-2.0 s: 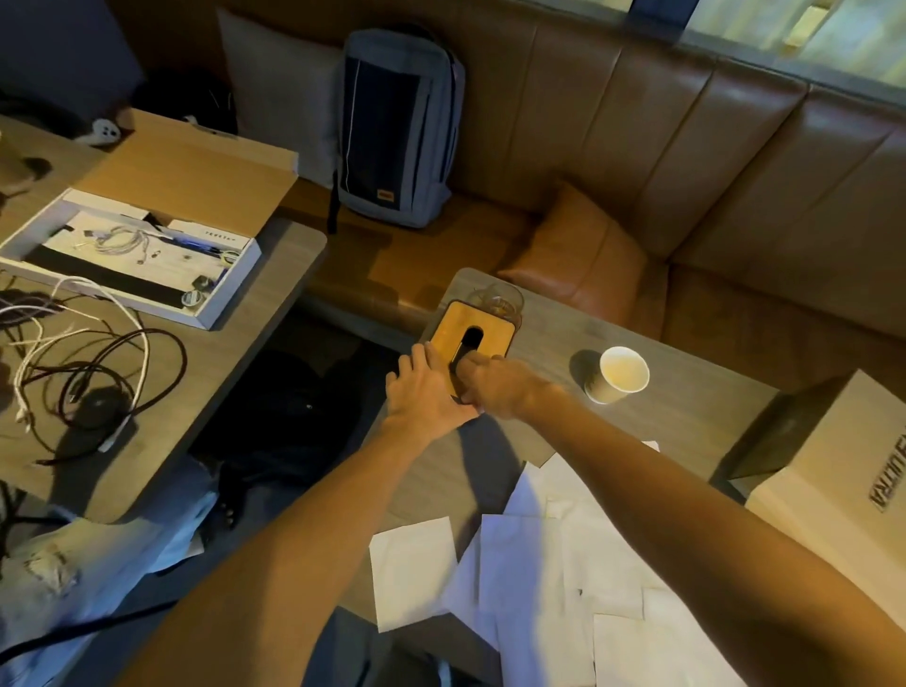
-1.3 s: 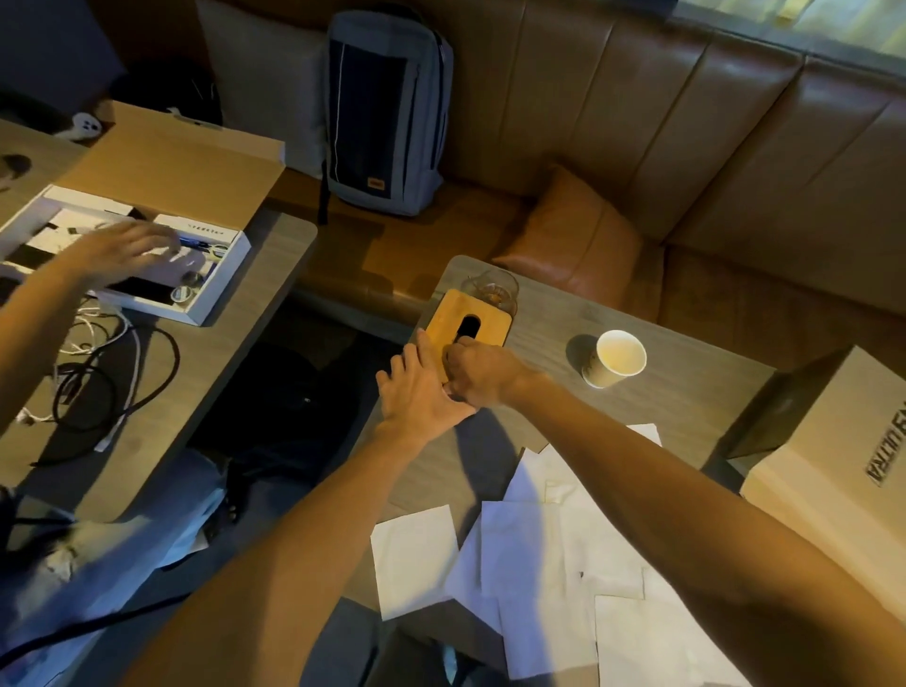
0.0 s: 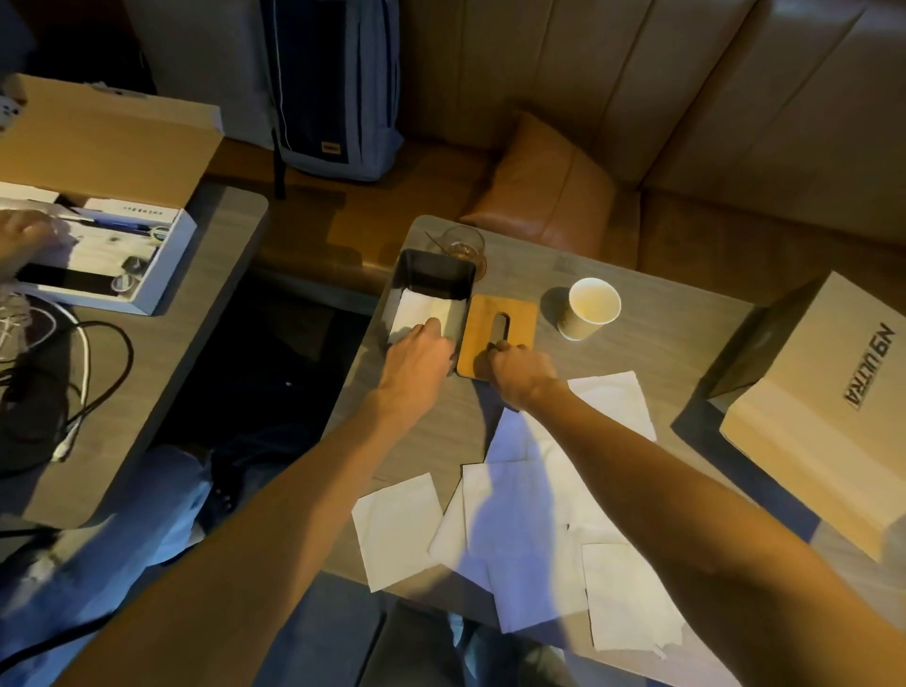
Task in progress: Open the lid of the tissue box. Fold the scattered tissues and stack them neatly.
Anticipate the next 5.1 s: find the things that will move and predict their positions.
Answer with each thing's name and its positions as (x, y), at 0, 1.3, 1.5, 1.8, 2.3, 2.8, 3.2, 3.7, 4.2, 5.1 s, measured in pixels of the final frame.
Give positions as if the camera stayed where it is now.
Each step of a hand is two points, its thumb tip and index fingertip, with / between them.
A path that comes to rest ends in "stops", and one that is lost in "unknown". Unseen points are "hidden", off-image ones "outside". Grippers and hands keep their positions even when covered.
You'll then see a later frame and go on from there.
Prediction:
white tissue: (505, 510) (491, 499) (482, 479) (457, 454) (438, 432) (435, 420) (442, 434) (437, 430) (437, 428) hidden
white tissue: (399, 530) (399, 530) (399, 530) (399, 530) (399, 530) (399, 530) (399, 530) (399, 530) (395, 537) (430, 443)
left hand: (448, 360)/(447, 347) (468, 457)/(466, 452) (453, 444)/(451, 428) (425, 415)/(423, 407) (433, 449)/(429, 411) (429, 452)/(425, 400) (438, 454)/(435, 398) (422, 455)/(416, 391) (394, 497)/(377, 466) (409, 416)/(403, 400)
right hand: (503, 378)/(499, 359) (506, 462)/(511, 457) (495, 436)/(495, 424) (481, 418)/(483, 414) (443, 463)/(443, 413) (457, 473)/(458, 424) (488, 466)/(476, 418) (478, 450)/(469, 398) (408, 497)/(404, 468) (453, 415)/(466, 393)

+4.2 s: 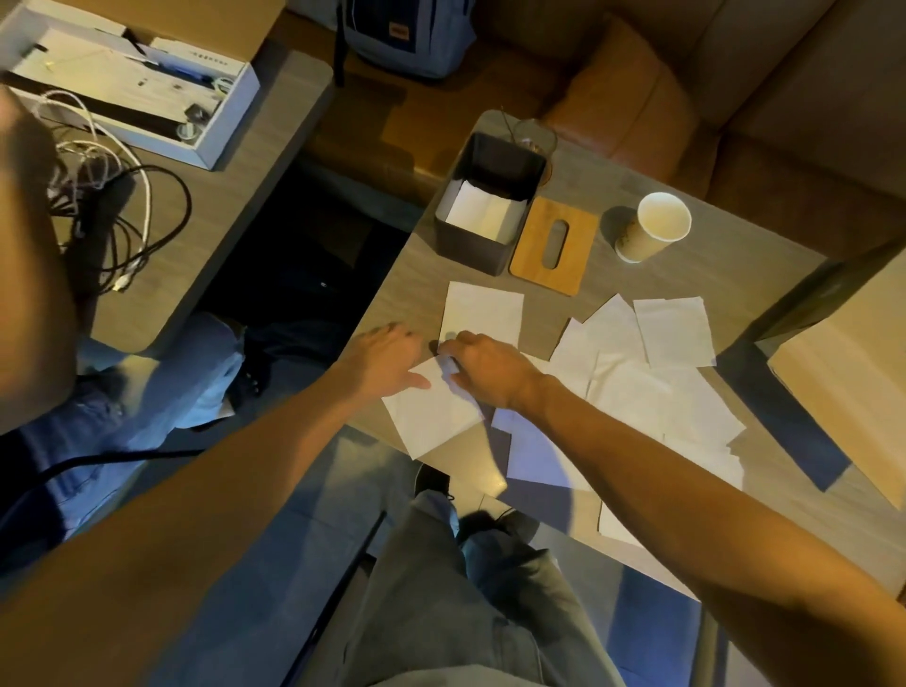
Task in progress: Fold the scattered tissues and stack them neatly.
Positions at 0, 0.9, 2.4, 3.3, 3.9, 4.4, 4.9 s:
white tissue: (430, 404) (475, 323) (473, 318) (475, 317) hidden hidden hidden
white tissue: (527, 398) (527, 398) (527, 398) (540, 402) (494, 321) (473, 318) (472, 316)
left hand: (429, 377)/(415, 348) (455, 302)/(451, 286) (456, 341)/(451, 282) (536, 374)/(538, 365) (485, 305)/(473, 281) (452, 311)/(434, 288) (443, 310)/(446, 293)
right hand: (444, 375)/(443, 351) (499, 307)/(514, 290) (490, 347)/(505, 308) (561, 374)/(569, 367) (527, 313)/(536, 295) (506, 303)/(518, 291) (507, 303)/(508, 298)

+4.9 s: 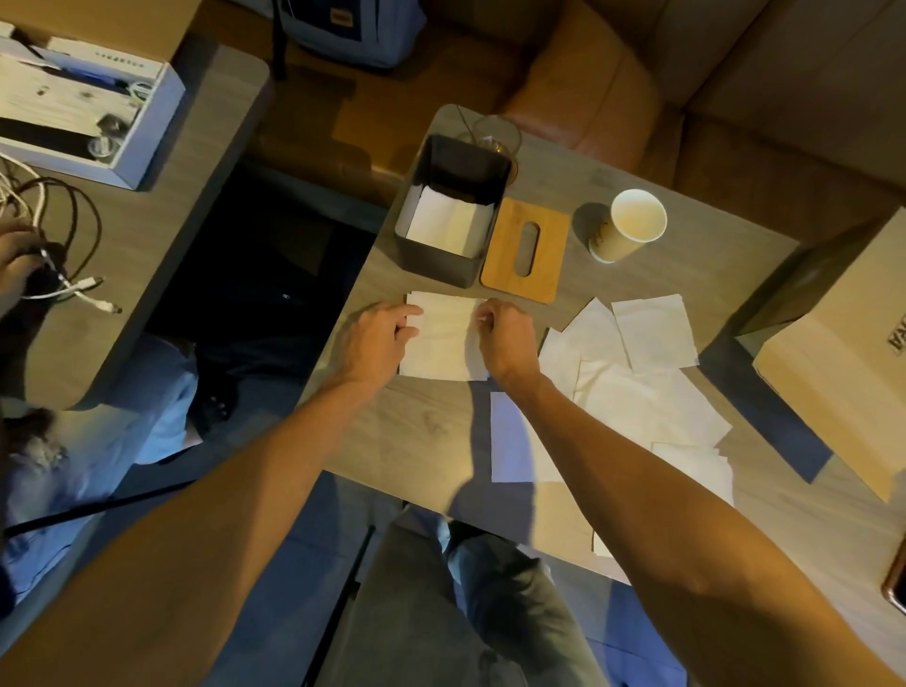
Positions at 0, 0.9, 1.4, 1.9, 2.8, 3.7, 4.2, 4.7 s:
white tissue: (527, 439) (527, 439) (538, 444) (531, 410) (443, 335) stops
left hand: (413, 330)/(414, 311) (433, 354)/(415, 294) (518, 408)/(521, 377) (514, 369)/(515, 356) (416, 323)/(422, 294) (419, 319)/(425, 284) (418, 358)/(411, 288) (545, 364)/(544, 341)
right hand: (481, 318)/(482, 311) (482, 336)/(485, 307) (541, 406)/(541, 387) (545, 375)/(546, 350) (478, 333)/(480, 311) (482, 327)/(487, 293) (487, 346)/(499, 306) (565, 367)/(579, 338)

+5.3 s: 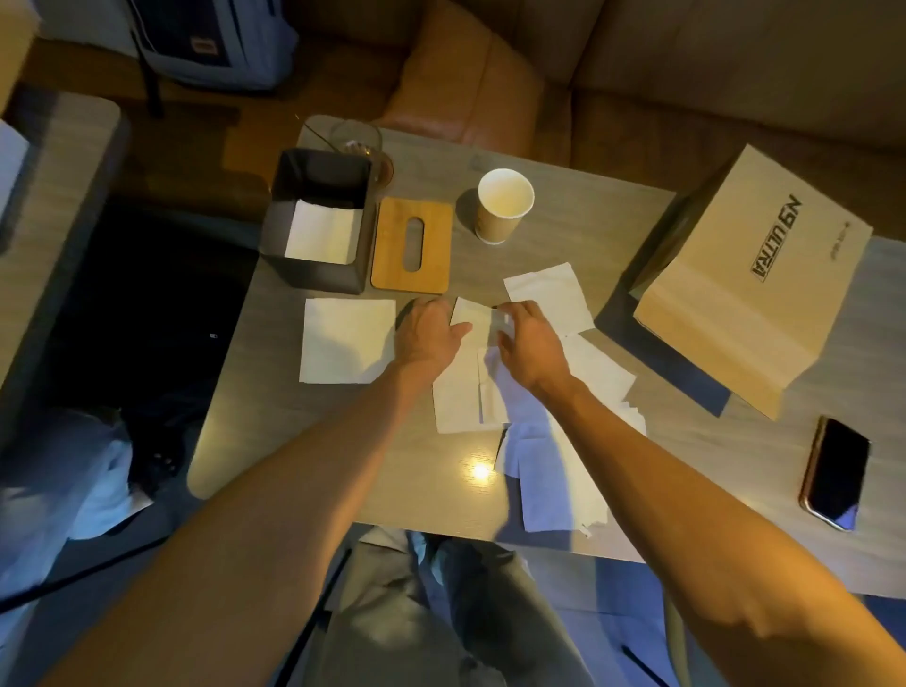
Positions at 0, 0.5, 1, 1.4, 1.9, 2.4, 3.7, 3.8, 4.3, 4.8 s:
white tissue: (481, 333) (475, 319) (413, 320) (355, 338) (349, 339) (353, 341) (344, 342) stops
white tissue: (552, 296) (552, 296) (552, 296) (552, 296) (552, 296) (552, 296) (530, 299) (531, 298) (532, 290) (428, 312)
left hand: (467, 321)/(447, 309) (472, 306)/(461, 287) (384, 304)/(363, 284) (316, 321)/(299, 304) (315, 320)/(316, 304) (328, 342)/(324, 305) (497, 316)/(492, 301) (507, 305)/(492, 290) (520, 285)/(510, 285) (397, 305)/(399, 288)
right hand: (502, 331)/(501, 310) (488, 303)/(492, 298) (434, 315)/(443, 300) (388, 324)/(395, 300) (393, 329)/(392, 319) (377, 336)/(390, 320) (536, 303)/(550, 286) (546, 304)/(563, 285) (543, 283)/(555, 269) (457, 313)/(446, 291)

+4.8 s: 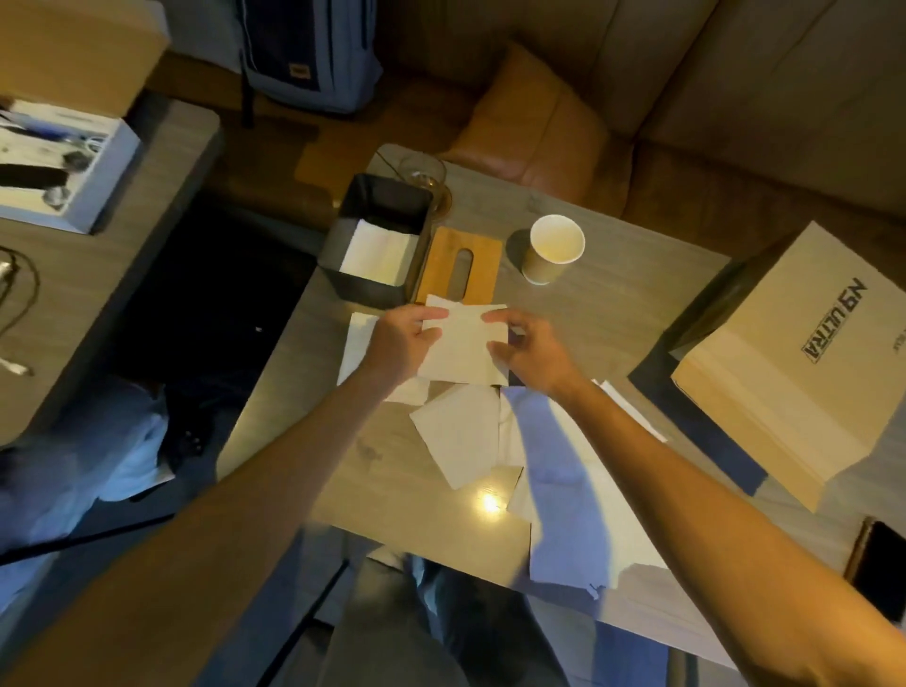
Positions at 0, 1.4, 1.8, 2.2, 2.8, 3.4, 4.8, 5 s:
white tissue: (464, 341) (386, 354) (387, 354) (388, 353) (388, 353) hidden hidden hidden
white tissue: (460, 433) (460, 433) (460, 433) (460, 433) (464, 428) (395, 354) stops
left hand: (436, 331)/(441, 314) (354, 362)/(368, 314) (353, 371)/(356, 310) (410, 379)/(413, 358) (443, 413)/(433, 405) (363, 336)/(350, 320) (373, 382)/(389, 333) (368, 390)/(376, 330)
right hand: (493, 347)/(485, 324) (414, 367)/(416, 322) (418, 376)/(437, 325) (451, 373)/(455, 344) (465, 391)/(461, 390) (431, 337)/(420, 338) (404, 373)/(400, 345) (408, 379)/(421, 340)

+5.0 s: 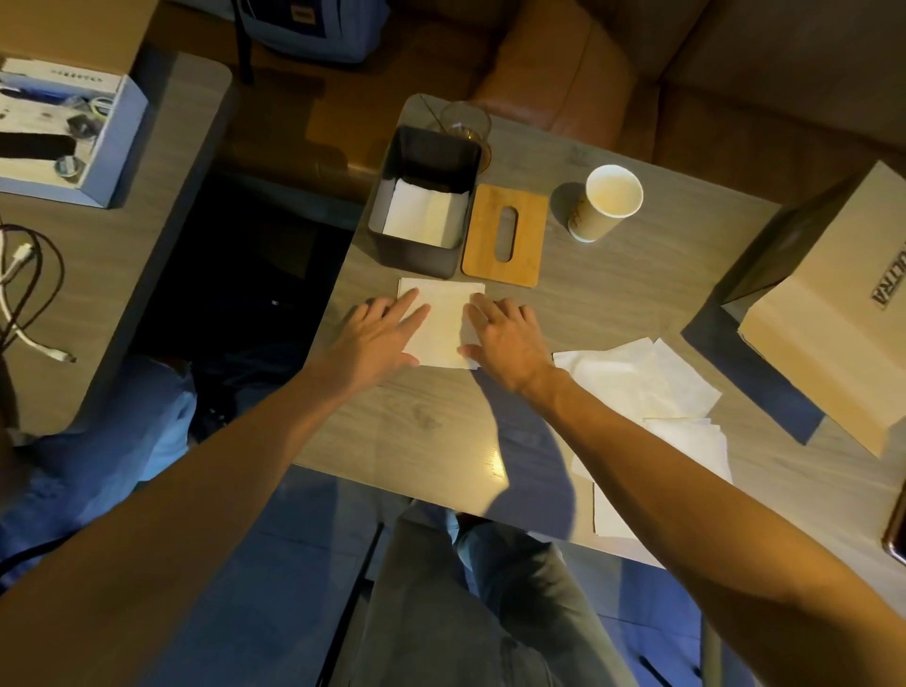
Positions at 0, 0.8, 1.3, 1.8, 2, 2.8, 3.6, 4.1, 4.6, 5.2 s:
white tissue: (440, 323) (419, 315) (419, 315) (419, 315) hidden hidden hidden hidden hidden hidden
white tissue: (600, 378) (600, 395) (593, 406) (522, 345) (465, 328) (439, 324) (435, 319) (435, 319) (435, 319) hidden
white tissue: hidden hidden (623, 359) (623, 359) (623, 359) (623, 359) (623, 359) (609, 381) (589, 373) (451, 327)
left hand: (420, 360)/(425, 297) (588, 386)/(582, 352) (573, 381)/(562, 367) (503, 309)/(499, 297) (442, 288)/(435, 285) (415, 307)/(411, 285) (500, 344)/(495, 322) (601, 374)/(582, 358) (581, 354)/(576, 345) (427, 287)/(435, 292)
right hand: (462, 346)/(472, 306) (598, 402)/(616, 355) (611, 374)/(605, 364) (549, 326)/(549, 293) (496, 307)/(499, 288) (459, 316)/(477, 292) (516, 333)/(527, 305) (620, 372)/(632, 342) (608, 345)/(608, 343) (498, 320)/(486, 309)

